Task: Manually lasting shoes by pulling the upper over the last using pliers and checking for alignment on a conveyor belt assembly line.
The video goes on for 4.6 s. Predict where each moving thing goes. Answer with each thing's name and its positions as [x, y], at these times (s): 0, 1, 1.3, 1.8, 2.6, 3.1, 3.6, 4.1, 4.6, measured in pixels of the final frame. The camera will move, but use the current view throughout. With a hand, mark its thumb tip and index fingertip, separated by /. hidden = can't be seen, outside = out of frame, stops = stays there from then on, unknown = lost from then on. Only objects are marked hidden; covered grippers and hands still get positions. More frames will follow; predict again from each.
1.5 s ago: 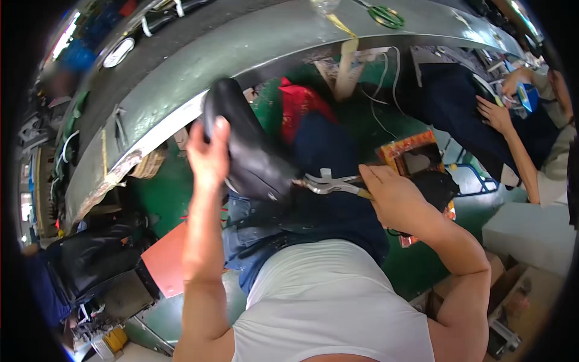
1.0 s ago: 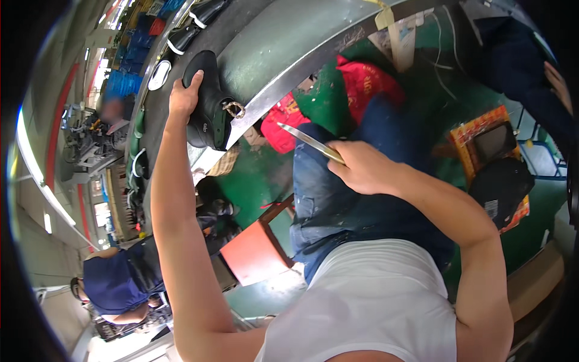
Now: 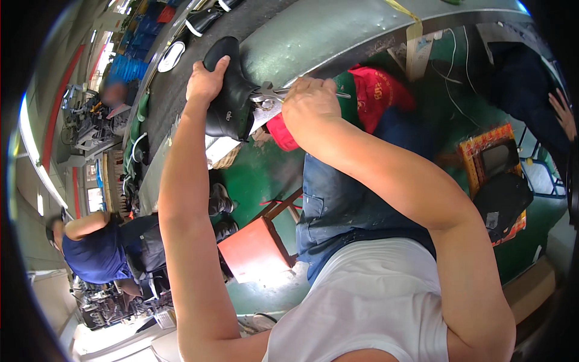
metal lasting pliers: [282, 94] [346, 162] [386, 167] [393, 131] [419, 200] [414, 190] [416, 186] [419, 187] [411, 197]
black ankle boot on last: [229, 92] [227, 89] [231, 88] [321, 142] [389, 177] [393, 178] [395, 182] [392, 165] [387, 174]
left hand: [227, 58]/[197, 64] [228, 57]/[201, 68] [224, 57]/[198, 67] [253, 127]/[289, 84] [376, 177]/[369, 164] [374, 191]/[372, 182] [374, 182]/[374, 175] [384, 198]/[371, 159] [386, 207]/[367, 165]
right hand: [301, 109]/[303, 90] [357, 192]/[352, 181] [387, 185]/[383, 184] [389, 173]/[377, 144] [421, 222]/[421, 217] [430, 217]/[429, 206] [434, 211]/[448, 208] [436, 183]/[425, 175] [422, 195]/[417, 184]

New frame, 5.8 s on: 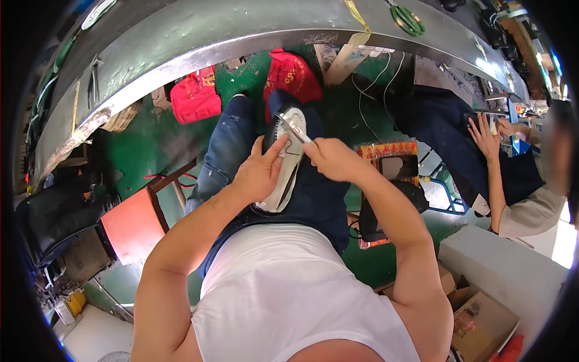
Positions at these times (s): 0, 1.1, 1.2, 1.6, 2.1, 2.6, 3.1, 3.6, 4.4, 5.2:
metal lasting pliers: [299, 133] [297, 188] [297, 190] [315, 188] [324, 177] [332, 191] [328, 163] [290, 169] [292, 164] [293, 159]
black ankle boot on last: [283, 160] [280, 157] [279, 156] [285, 156] [283, 160] [276, 160] [275, 151] [274, 158] stops
left hand: [277, 160]/[284, 135] [286, 155]/[268, 128] [285, 156]/[263, 127] [276, 180]/[260, 150] [290, 141]/[268, 130] [180, 129]/[247, 125] [277, 177]/[253, 149] [275, 185]/[255, 159] [279, 194]/[250, 156] [248, 152]/[252, 148]
right hand: [308, 141]/[315, 151] [306, 202]/[318, 194] [308, 203]/[320, 196] [323, 200]/[333, 208] [328, 184]/[320, 191] [340, 172]/[325, 184] [323, 191]/[322, 179] [320, 177]/[308, 154] [313, 182]/[319, 173] [316, 179]/[308, 156]

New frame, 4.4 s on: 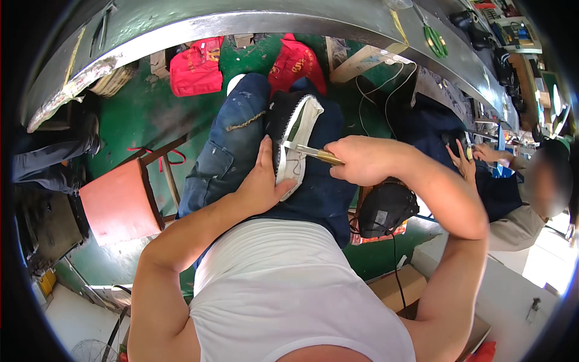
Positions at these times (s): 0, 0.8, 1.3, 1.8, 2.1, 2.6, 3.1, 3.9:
metal lasting pliers: [315, 153] [313, 148] [311, 148] [299, 116] [297, 123] [331, 132] [329, 108] [305, 110]
black ankle boot on last: [293, 143] [288, 143] [290, 143] [286, 144] [283, 144] [279, 138] [290, 127] [238, 157]
left hand: [289, 182]/[263, 138] [263, 133]/[264, 130] [276, 141]/[272, 117] [281, 147]/[284, 120] [277, 156]/[270, 124] [286, 127]/[268, 125] [278, 181]/[272, 117] [229, 179]/[241, 144]
right hand: [336, 174]/[340, 166] [333, 171]/[328, 148] [322, 166]/[324, 155] [308, 132]/[318, 133] [307, 138]/[315, 141] [325, 144]/[323, 155] [312, 136]/[310, 128] [302, 140]/[302, 129]

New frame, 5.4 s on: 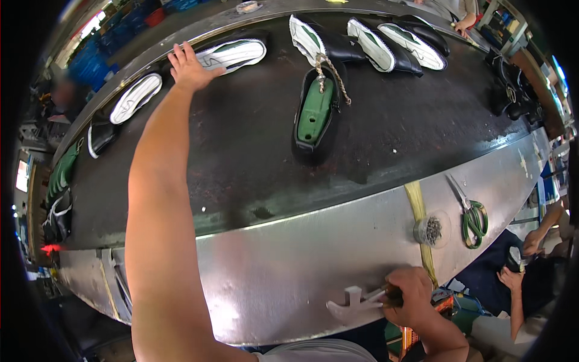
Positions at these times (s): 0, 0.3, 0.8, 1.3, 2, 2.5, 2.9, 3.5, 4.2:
metal lasting pliers: [366, 303] [366, 305] [360, 264] [370, 332] outside outside outside [360, 357] outside
black ankle boot on last: [230, 55] [230, 64] [161, 247] outside outside outside outside outside [338, 359]
left hand: [221, 69]/[184, 41] [223, 69]/[198, 61] [163, 262]/[181, 234] outside/[305, 344] outside/[314, 352] outside/[304, 355] outside/[305, 349] outside/[299, 340] outside/[314, 341]
right hand: [380, 295]/[390, 279] [378, 299]/[386, 282] [372, 276]/[386, 261] [363, 349]/[367, 339] outside outside outside outside outside

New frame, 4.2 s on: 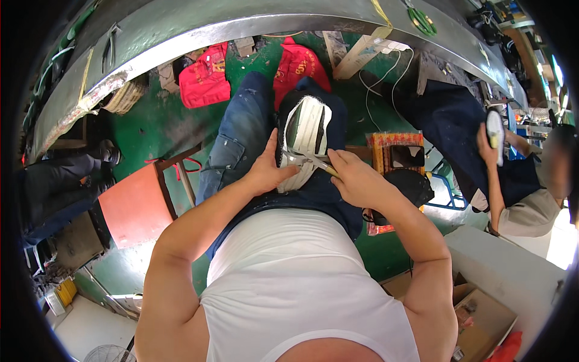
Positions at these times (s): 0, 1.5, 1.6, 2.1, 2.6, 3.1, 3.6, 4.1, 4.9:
metal lasting pliers: [313, 160] [310, 140] [305, 130] [320, 132] [305, 115] [317, 148] [350, 156] [337, 163] [323, 139]
black ankle boot on last: [303, 141] [296, 132] [295, 132] [294, 135] [300, 135] [299, 137] [301, 98] [302, 139] [308, 141]
left hand: [297, 170]/[276, 132] [274, 126]/[272, 121] [275, 126]/[270, 120] [286, 141]/[286, 118] [294, 150]/[300, 129] [288, 165]/[270, 127] [281, 109]/[307, 57] [277, 153]/[278, 137] [283, 129]/[281, 117]
right hand: [335, 178]/[332, 152] [325, 159]/[327, 150] [321, 145]/[324, 135] [333, 152]/[337, 153] [316, 128]/[325, 136] [327, 165]/[333, 175] [352, 163]/[339, 168] [341, 185]/[340, 181] [339, 158]/[351, 157]

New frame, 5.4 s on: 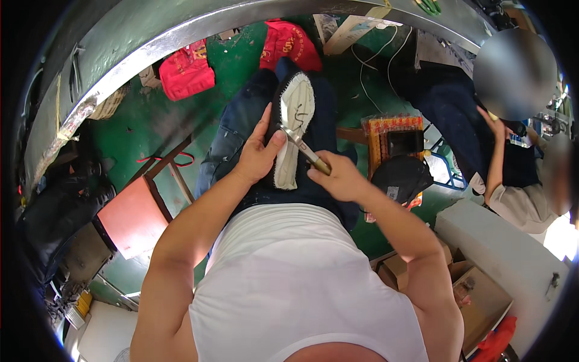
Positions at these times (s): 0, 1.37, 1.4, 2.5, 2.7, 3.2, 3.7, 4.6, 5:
metal lasting pliers: [306, 150] [308, 102] [310, 98] [301, 154] [323, 148] [332, 148] [325, 142] outside outside
black ankle boot on last: [292, 129] [289, 132] [289, 130] [290, 121] [283, 119] [246, 43] [225, 10] outside outside
left hand: [285, 132]/[271, 105] [288, 135]/[292, 107] [288, 135]/[293, 107] [289, 164]/[263, 114] [287, 115]/[277, 107] [192, 31]/[251, 21] [183, 13]/outside unknown
right hand: [312, 166]/[316, 160] [329, 115]/[329, 129] [322, 112]/[327, 126] [313, 169]/[318, 167] [326, 161]/[322, 168] [338, 149]/[326, 159] [328, 145]/[322, 154] outside [305, 9]/outside

